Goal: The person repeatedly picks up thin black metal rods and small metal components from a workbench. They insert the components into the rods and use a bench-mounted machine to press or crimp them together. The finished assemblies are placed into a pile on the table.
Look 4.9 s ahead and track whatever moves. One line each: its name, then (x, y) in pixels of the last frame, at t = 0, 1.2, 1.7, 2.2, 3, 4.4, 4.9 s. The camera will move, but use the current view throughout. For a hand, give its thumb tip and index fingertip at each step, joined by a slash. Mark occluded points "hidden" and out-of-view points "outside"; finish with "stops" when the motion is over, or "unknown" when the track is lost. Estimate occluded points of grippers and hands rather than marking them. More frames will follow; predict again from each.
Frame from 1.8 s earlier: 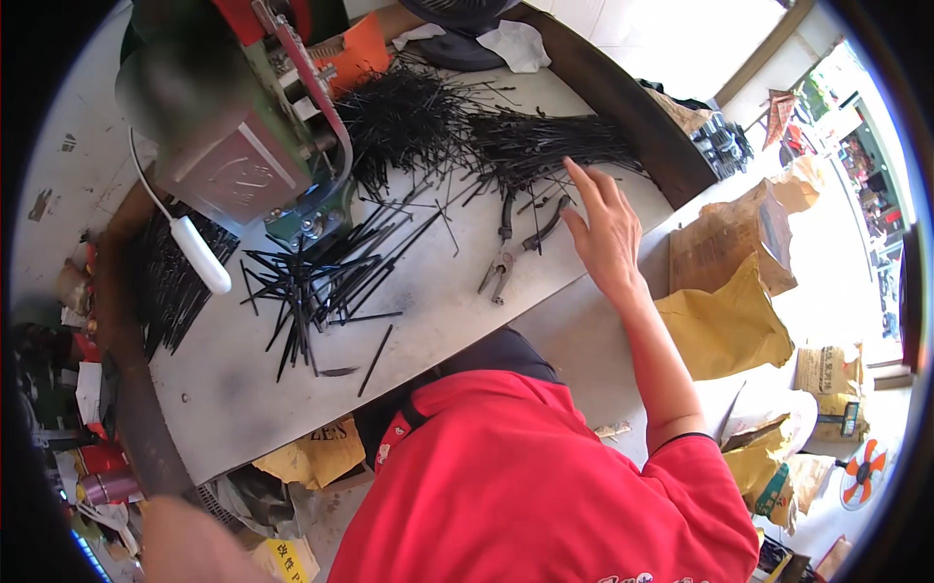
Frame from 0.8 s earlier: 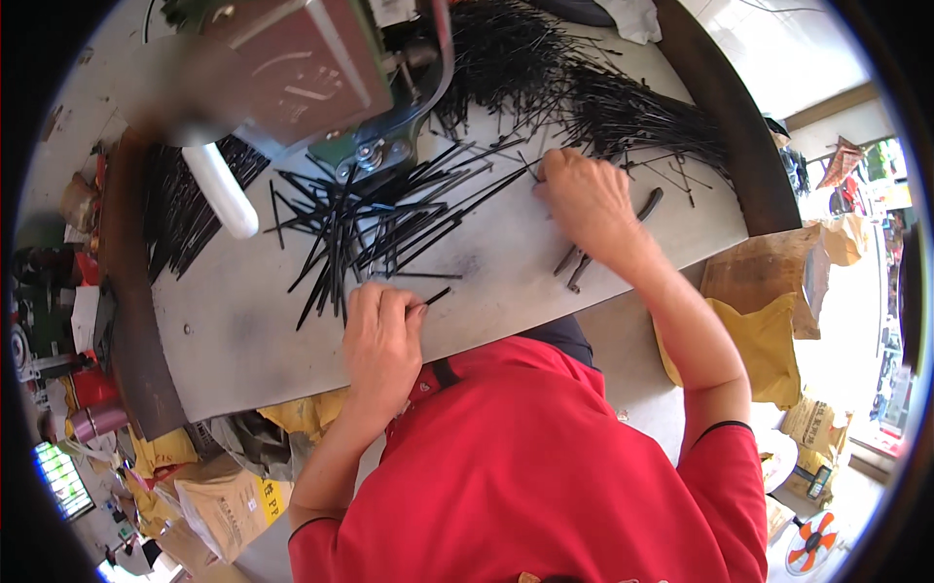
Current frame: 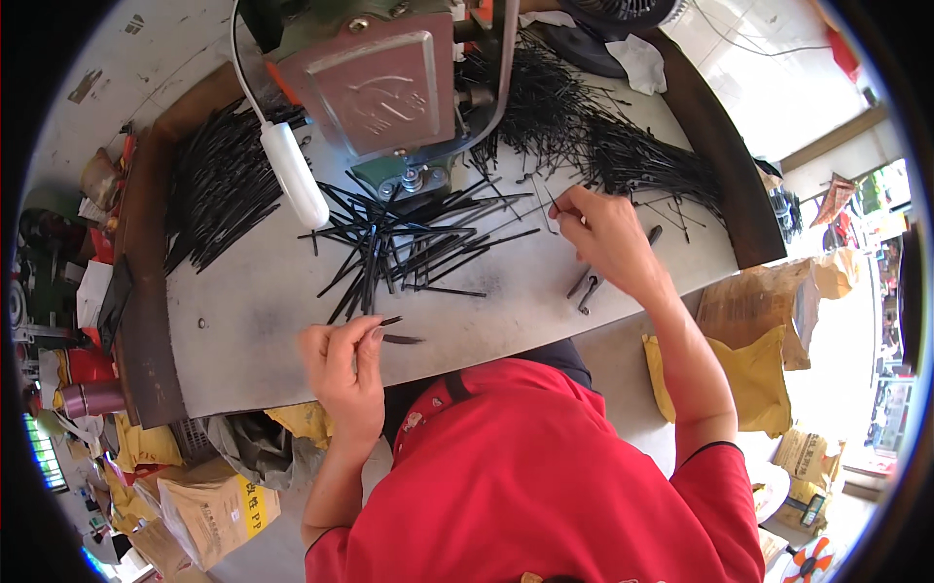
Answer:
short black metal rod: (374, 326) (405, 243) (390, 207) (414, 215) (402, 194) stops
thin hooked wire: (544, 204) (442, 215) hidden hidden hidden hidden hidden
left hand: (375, 330)/(369, 322) (412, 239)/(412, 238) (390, 202)/(393, 186) (403, 220)/(406, 205) (401, 197)/(401, 178) stops
right hand: (569, 219)/(561, 208) (466, 233)/(446, 199) (445, 210)/(442, 193) (442, 211)/(432, 179) (445, 206)/(441, 186) stops

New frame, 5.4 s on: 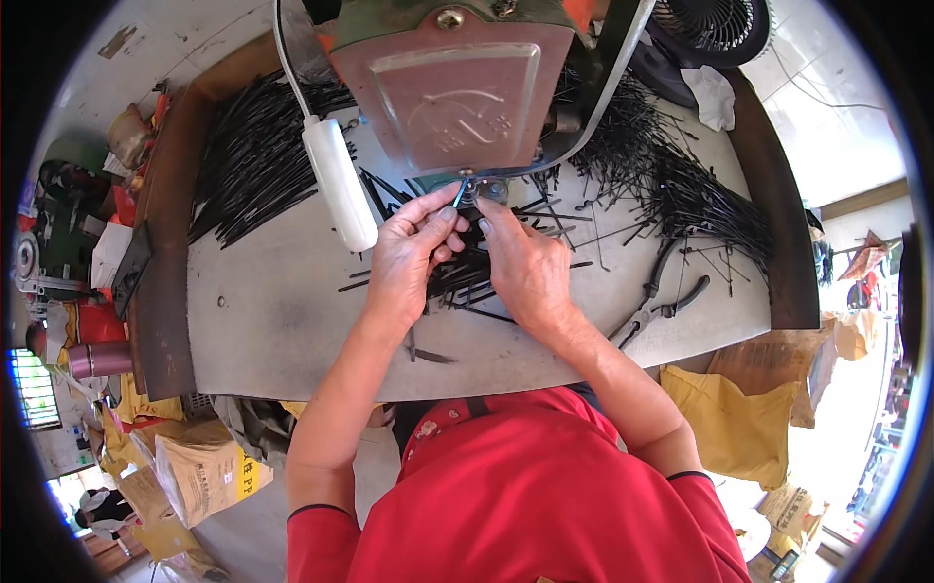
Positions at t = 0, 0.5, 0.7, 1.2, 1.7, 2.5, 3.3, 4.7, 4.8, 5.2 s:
short black metal rod: (455, 204) (457, 204) (459, 201) (449, 200) (447, 199) (467, 277) (489, 299) (472, 311) (477, 312) (480, 311)
thin hooked wire: hidden hidden hidden hidden hidden (493, 282) (470, 303) hidden hidden hidden
bunch of long black rods: hidden hidden hidden hidden hidden hidden hidden (279, 199) (279, 202) (279, 245)
left hand: (454, 211)/(457, 189) (454, 213)/(458, 191) (455, 209)/(459, 188) (442, 211)/(456, 188) (440, 209)/(449, 192) (457, 289)/(469, 273) (466, 307)/(467, 274) (322, 192)/(291, 163) (322, 199)/(290, 177) (322, 234)/(280, 208)
right hand: (493, 231)/(488, 202) (496, 231)/(491, 200) (496, 228)/(490, 199) (495, 219)/(499, 211) (492, 221)/(490, 210) (516, 305)/(508, 290) (521, 339)/(499, 311) (509, 334)/(495, 319) (507, 329)/(495, 311) (514, 325)/(512, 307)

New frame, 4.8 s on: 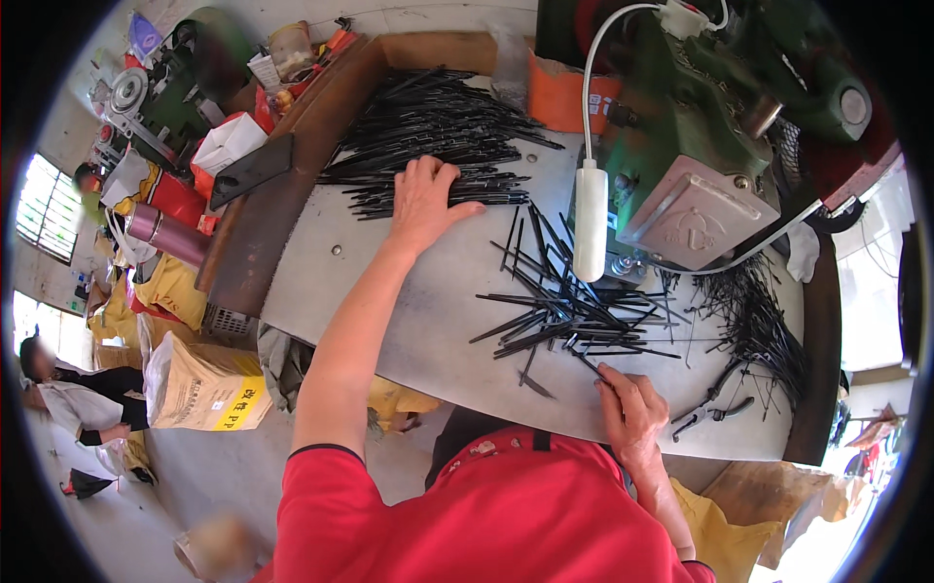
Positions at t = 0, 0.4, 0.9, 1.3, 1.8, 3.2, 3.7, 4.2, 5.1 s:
short black metal rod: (588, 363) (589, 363) (592, 368) (591, 367) (590, 365) (621, 311) (619, 308) stops
bunch of long black rods: (438, 191) (425, 229) stops
long black metal rod: hidden (318, 266) (333, 251) (317, 235) (434, 275) (578, 320) (577, 320) (586, 323) (591, 334)
long black metal rod: hidden (323, 265) (339, 252) (320, 235) (445, 278) (430, 277) stops
left hand: (478, 209)/(456, 174) (469, 239)/(441, 197) (319, 238)/(313, 224) (304, 264)/(299, 256) (414, 288)/(417, 272) (607, 271)/(607, 252) (609, 271)/(608, 254) (609, 272)/(610, 255) (608, 296)/(601, 288)
right hand: (604, 386)/(607, 367) (609, 384)/(618, 369) (618, 384)/(624, 372) (615, 382)/(621, 372) (612, 382)/(623, 367) (632, 283)/(621, 284) stops

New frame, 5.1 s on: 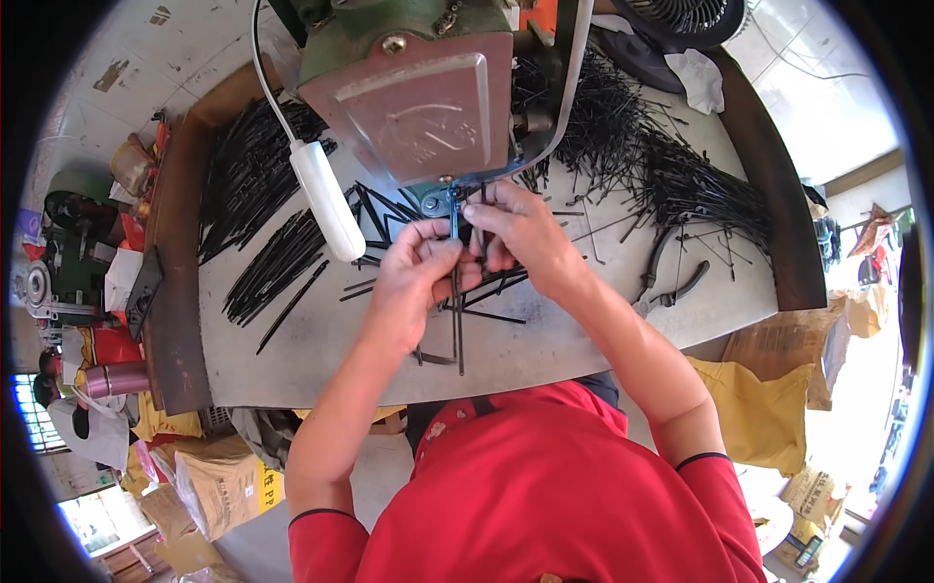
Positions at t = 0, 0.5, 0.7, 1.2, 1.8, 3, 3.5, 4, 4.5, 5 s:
short black metal rod: (483, 233) (484, 230) (487, 234) (493, 186) (490, 182) (376, 263) (437, 245) (443, 238) stops
long black metal rod: (457, 284) (468, 291) (471, 291) (440, 195) (434, 195) (404, 296) (436, 281) stops
thin black tipped wire rod: hidden hidden hidden hidden hidden (665, 230) (501, 265) (509, 296) (513, 290) (521, 284)
left hand: (457, 237)/(453, 230) (473, 285)/(468, 253) (480, 287)/(476, 256) (397, 212)/(388, 202) (416, 201)/(405, 201) (358, 215)/(367, 212) (433, 208)/(433, 206) (453, 208)/(449, 196) stops
right hand: (473, 210)/(473, 220) (469, 231)/(471, 220) (471, 233)/(475, 227) (516, 177)/(506, 178) (522, 176)/(507, 181) (686, 237)/(677, 224) (477, 236)/(486, 232) (476, 201)/(473, 215) (472, 198)/(466, 207) (465, 191)/(462, 206)

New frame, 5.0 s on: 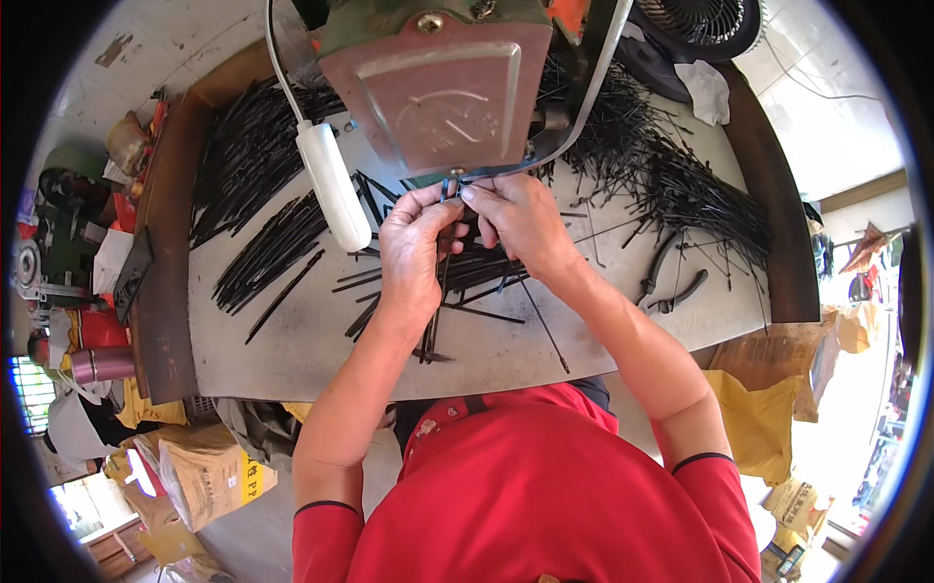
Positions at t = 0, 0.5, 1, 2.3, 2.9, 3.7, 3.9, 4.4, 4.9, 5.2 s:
black-handled pliers: (660, 294) (660, 294) (660, 294) (660, 294) (660, 294) (650, 310) (652, 306) (630, 333) (722, 292) (713, 290)
long black metal rod: (439, 277) (479, 286) (484, 269) (487, 271) (483, 280) (242, 331) (221, 333) stops
short black metal rod: hidden hidden hidden hidden hidden hidden hidden (500, 280) (508, 298) (509, 319)
left hand: (458, 201)/(452, 192) (467, 219)/(446, 225) (465, 200)/(446, 206) (462, 202)/(447, 207) (461, 201)/(449, 205) (242, 283)/(223, 258) (388, 302)/(388, 278) (489, 288)/(483, 278) (476, 328)/(478, 312) (473, 345)/(473, 334)
right hand: (471, 187)/(467, 202) (487, 219)/(475, 228) (484, 201)/(469, 212) (480, 198)/(469, 211) (483, 204)/(470, 216) (633, 341)/(626, 318) (635, 342)/(622, 318) (587, 364)/(571, 344) (678, 288)/(680, 271) (595, 225)/(590, 220)

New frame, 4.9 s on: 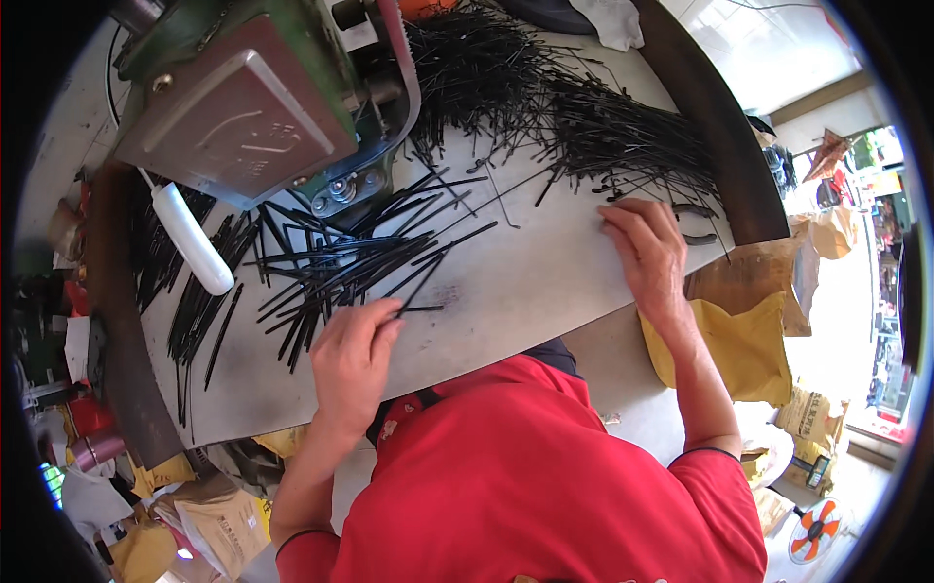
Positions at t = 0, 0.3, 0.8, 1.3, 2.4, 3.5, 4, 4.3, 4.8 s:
short black metal rod: (419, 286) (428, 307) (448, 328) (426, 296) (323, 225) (347, 205) stops
thin hooked wire: (501, 198) (501, 198) (464, 193) (496, 193) (443, 227) (353, 210) stops
left hand: (394, 325)/(390, 309) (399, 342)/(394, 331) (441, 338)/(437, 332) (411, 327)/(403, 309) (315, 216)/(317, 194) (340, 214)/(343, 195) (339, 222)/(344, 200) (338, 212)/(341, 191) (335, 213)/(340, 195)
right hand: (612, 229)/(608, 210) (499, 184)/(493, 180) (474, 194)/(480, 186) (512, 204)/(517, 198) (462, 232)/(457, 223) (379, 218)/(376, 200) (377, 222)/(377, 207) (374, 211)/(373, 194) (374, 215)/(372, 201)

